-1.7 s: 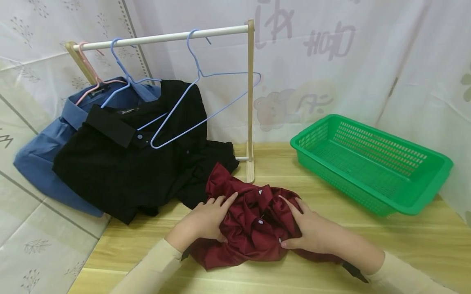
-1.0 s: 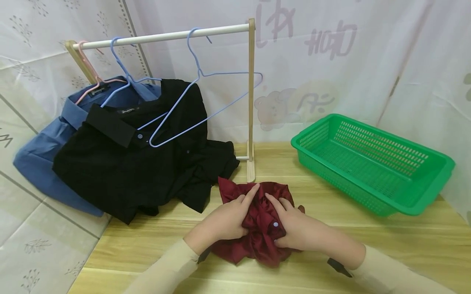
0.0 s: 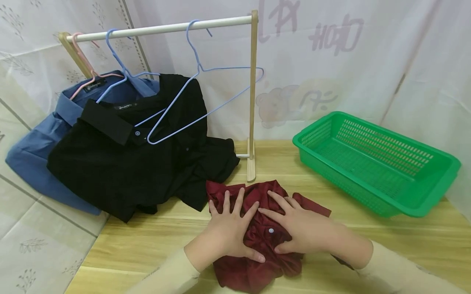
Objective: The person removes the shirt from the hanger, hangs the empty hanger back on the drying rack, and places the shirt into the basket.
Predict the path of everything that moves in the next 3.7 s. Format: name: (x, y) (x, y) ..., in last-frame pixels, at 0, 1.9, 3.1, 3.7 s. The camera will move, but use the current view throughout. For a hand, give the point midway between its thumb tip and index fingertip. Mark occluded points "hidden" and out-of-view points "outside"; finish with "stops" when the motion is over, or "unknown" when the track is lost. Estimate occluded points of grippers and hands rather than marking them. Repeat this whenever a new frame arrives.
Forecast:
dark red shirt: (259, 233) (261, 225) (252, 221) hidden
left hand: (270, 229) (270, 215) (253, 220) unknown
right hand: (275, 231) (271, 220) (274, 224) unknown

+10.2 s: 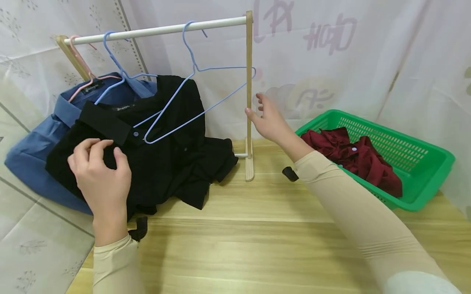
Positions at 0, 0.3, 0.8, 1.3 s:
left hand: (121, 143) (92, 128) (81, 122) unknown

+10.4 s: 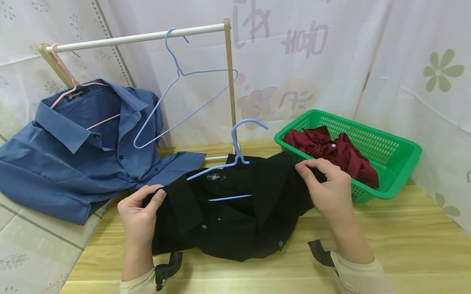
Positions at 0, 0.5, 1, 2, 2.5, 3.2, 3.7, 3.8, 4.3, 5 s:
right hand: (307, 167) (296, 165) (300, 166) (318, 171) (319, 173) (317, 172) (313, 170) (312, 170) (303, 168) (315, 168)

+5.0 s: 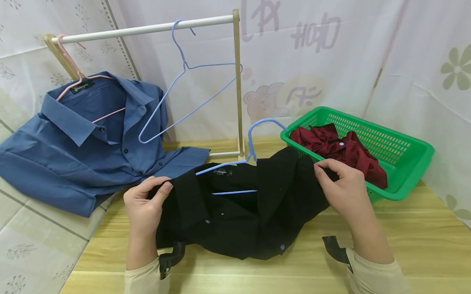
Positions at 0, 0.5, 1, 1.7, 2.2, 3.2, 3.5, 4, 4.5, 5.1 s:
light blue hanger: (252, 165) (261, 165) (270, 163) (284, 156) (276, 157) (242, 178) (233, 176) (228, 172) (231, 172) (215, 170)
left hand: (179, 182) (189, 182) (173, 182) (175, 187) (168, 180) (217, 186) (207, 184) (199, 180) (201, 181) (185, 178)
right hand: (323, 167) (318, 165) (329, 163) (336, 159) (328, 161) (304, 164) (300, 156) (271, 164) (276, 167) (286, 167)

